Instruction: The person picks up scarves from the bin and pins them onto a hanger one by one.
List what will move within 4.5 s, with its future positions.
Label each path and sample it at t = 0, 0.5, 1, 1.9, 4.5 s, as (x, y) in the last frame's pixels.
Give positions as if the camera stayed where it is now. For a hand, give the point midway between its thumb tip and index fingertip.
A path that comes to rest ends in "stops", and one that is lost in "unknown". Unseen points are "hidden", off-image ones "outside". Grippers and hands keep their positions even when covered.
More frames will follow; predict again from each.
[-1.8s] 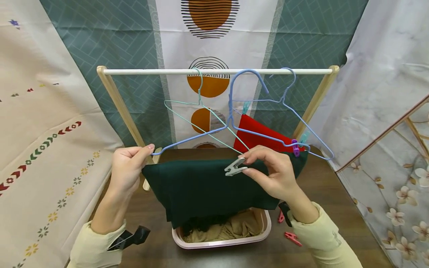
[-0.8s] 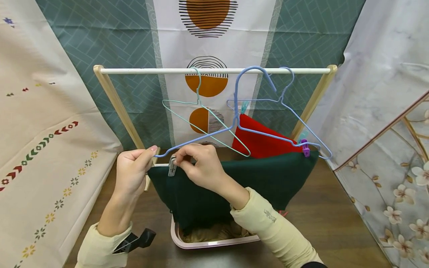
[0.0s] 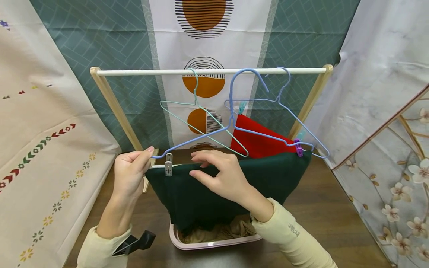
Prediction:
dark green scarf: (221, 195) (213, 188) (203, 189) (194, 183) hidden
blue wire hanger: (232, 127) (220, 127) (202, 127) (176, 117) hidden
gray clothespin: (168, 165) (161, 166) (144, 169) (118, 168) hidden
purple clothespin: (298, 147) (288, 143) (274, 141) (258, 128) hidden
left hand: (147, 159) (139, 159) (120, 163) (88, 162) unknown
right hand: (189, 167) (227, 166) (260, 173) (259, 198) (257, 202)

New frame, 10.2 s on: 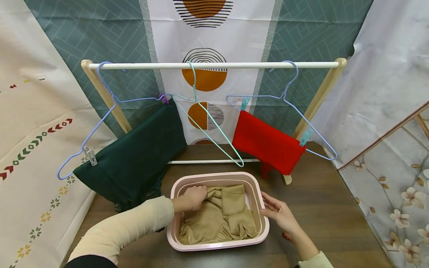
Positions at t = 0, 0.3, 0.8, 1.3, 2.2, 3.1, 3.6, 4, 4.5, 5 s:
tan fringed scarf: (217, 216) (216, 214) (216, 213) (214, 211) (193, 201) (172, 180) (172, 181) (171, 181) (174, 180) (179, 176)
left hand: (199, 200) (200, 193) (204, 195) (203, 196) (188, 177) (160, 145) (161, 146) (162, 147) (167, 148) (173, 142)

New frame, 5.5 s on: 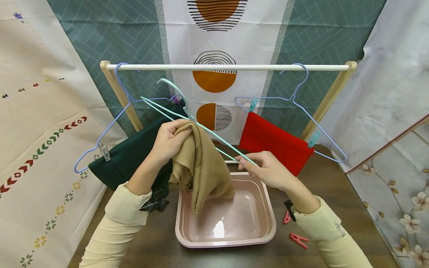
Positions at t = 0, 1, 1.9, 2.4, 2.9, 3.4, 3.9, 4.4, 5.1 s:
tan fringed scarf: (199, 164) (212, 166) (221, 164) (220, 166) (219, 171) (216, 167) (220, 166) (222, 166) (216, 164)
mint green wire hanger: (190, 119) (214, 131) (229, 120) (225, 124) (221, 126) (221, 120) (220, 122) (220, 125) (225, 128)
left hand: (192, 127) (199, 117) (202, 144) (201, 156) (200, 158) (215, 162) (215, 165) (200, 151) (174, 139)
right hand: (236, 164) (248, 174) (256, 168) (255, 169) (252, 169) (248, 168) (248, 168) (249, 170) (254, 170)

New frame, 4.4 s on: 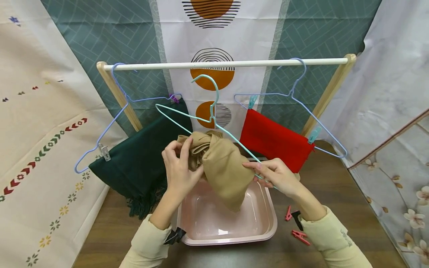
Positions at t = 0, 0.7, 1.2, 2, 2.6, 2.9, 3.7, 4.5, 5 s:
tan fringed scarf: (220, 165) (214, 162) (214, 160) (205, 159) (210, 169) (206, 163) (207, 149) (211, 157) (207, 161)
mint green wire hanger: (212, 123) (217, 126) (214, 127) (218, 128) (214, 134) (220, 124) (216, 124) (227, 119) (211, 130)
left hand: (198, 150) (172, 138) (170, 146) (158, 131) (178, 147) (176, 143) (187, 128) (195, 146) (213, 170)
right hand: (247, 167) (252, 168) (251, 170) (254, 171) (255, 175) (251, 169) (244, 160) (256, 158) (247, 164)

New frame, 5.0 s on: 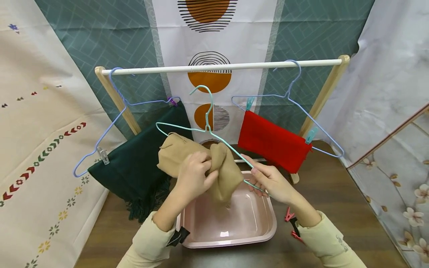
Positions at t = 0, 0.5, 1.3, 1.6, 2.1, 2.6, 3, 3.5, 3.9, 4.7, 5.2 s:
tan fringed scarf: (204, 162) (199, 165) (209, 166) (206, 167) (204, 166) (212, 163) (212, 168) (210, 167) (211, 180) stops
mint green wire hanger: (208, 132) (201, 133) (204, 131) (211, 127) (213, 121) (222, 112) (211, 123) (208, 128) (206, 132) (214, 129) (218, 127)
left hand: (210, 171) (223, 157) (198, 156) (188, 152) (201, 174) (202, 166) (224, 166) (208, 135) (218, 147) (180, 157) (177, 153)
right hand: (244, 164) (240, 165) (244, 169) (246, 166) (247, 160) (250, 165) (245, 169) (245, 171) (244, 170) (253, 166) (253, 165)

